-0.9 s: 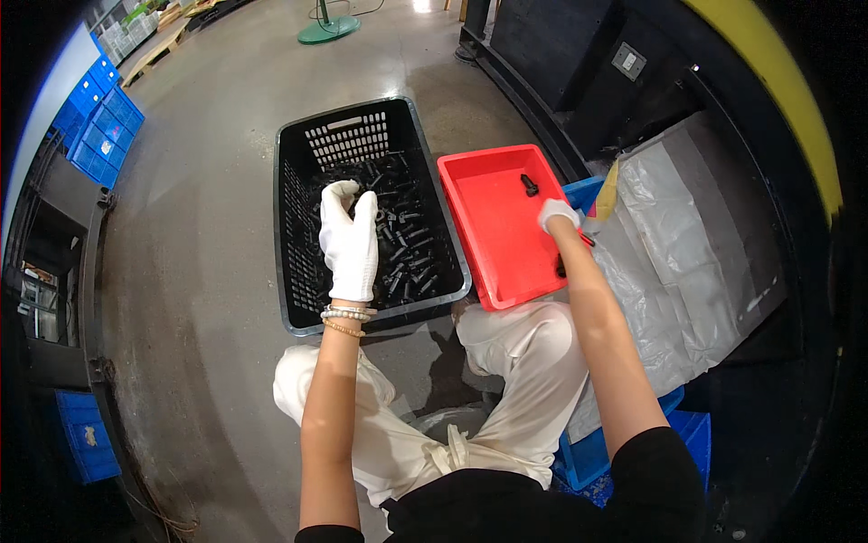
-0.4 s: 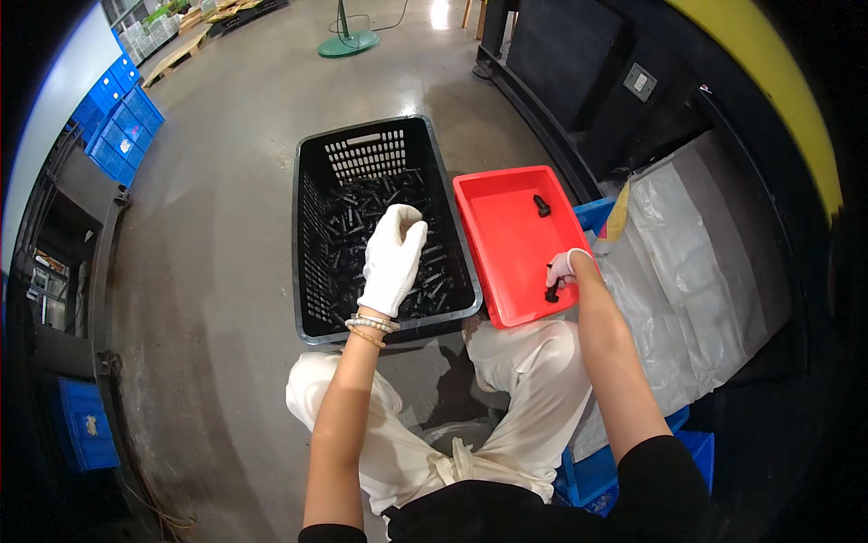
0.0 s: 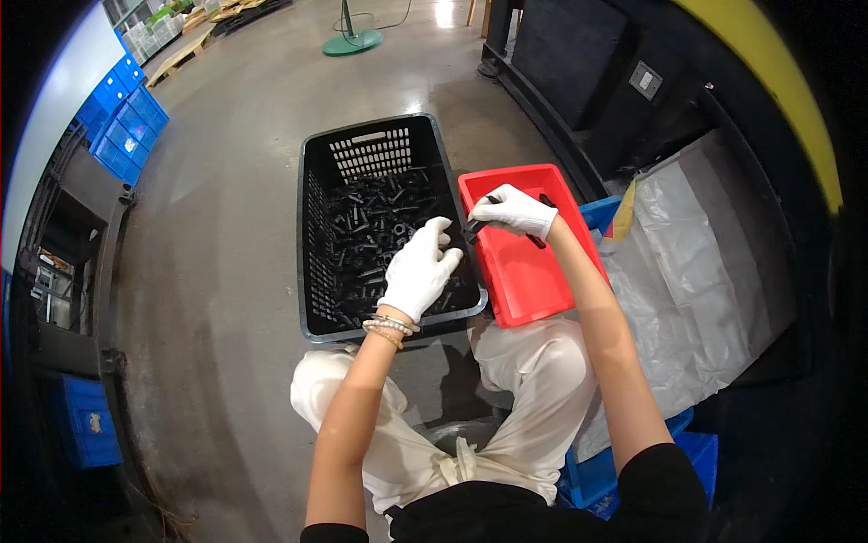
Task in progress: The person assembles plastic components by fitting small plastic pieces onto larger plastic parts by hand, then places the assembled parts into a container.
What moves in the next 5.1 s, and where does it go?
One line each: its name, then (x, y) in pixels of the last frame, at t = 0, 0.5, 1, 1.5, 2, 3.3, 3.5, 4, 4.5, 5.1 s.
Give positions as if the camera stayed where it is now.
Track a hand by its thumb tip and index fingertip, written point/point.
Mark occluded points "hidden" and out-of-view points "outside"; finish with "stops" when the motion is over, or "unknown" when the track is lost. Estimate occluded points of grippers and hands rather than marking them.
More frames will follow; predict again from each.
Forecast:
black plastic part: (473, 229) (453, 220) (420, 200) (390, 201) (390, 203) hidden hidden hidden hidden hidden
black plastic part: (547, 202) (547, 202) (547, 202) (547, 202) (547, 202) (487, 214) (456, 212) (448, 220) (452, 244) (518, 232)
red and black utility knife: (534, 240) (477, 199) (449, 193) (411, 204) (412, 205) (528, 240) (496, 253) (490, 260) (490, 268) (493, 279)
left hand: (457, 251)/(447, 226) (453, 233)/(448, 216) (427, 209)/(440, 215) (399, 207)/(403, 194) (395, 207)/(404, 198) (455, 225)/(439, 215) (472, 229)/(463, 220) (443, 223)/(452, 219) (437, 222)/(464, 233) (503, 290)/(502, 289)
right hand: (476, 214)/(485, 226) (454, 209)/(478, 223) (456, 201)/(439, 195) (437, 222)/(431, 211) (435, 222)/(428, 213) (486, 201)/(491, 206) (458, 195)/(457, 200) (452, 206)/(446, 207) (455, 227)/(448, 227) (494, 251)/(477, 225)

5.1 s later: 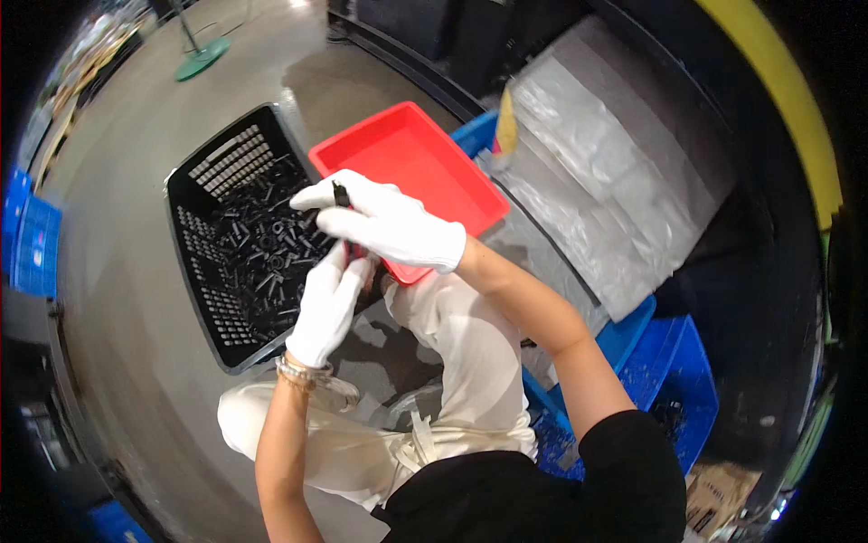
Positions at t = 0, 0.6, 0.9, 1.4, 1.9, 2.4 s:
red and black utility knife: (353, 251) (283, 254) (283, 260) (300, 259) (304, 256) (295, 250)
black branched plastic sprue: hidden (468, 288) (467, 286) (463, 306) (571, 280) hidden
left hand: (366, 260)/(369, 257) (293, 276)/(299, 282) (291, 277)/(287, 279) (307, 273)/(294, 273) (312, 273)/(297, 269) (305, 268)/(288, 263)
right hand: (330, 225)/(310, 202) (482, 316)/(489, 310) (467, 300)/(469, 301) (469, 333)/(471, 326) (549, 299)/(545, 298) (666, 353)/(665, 358)

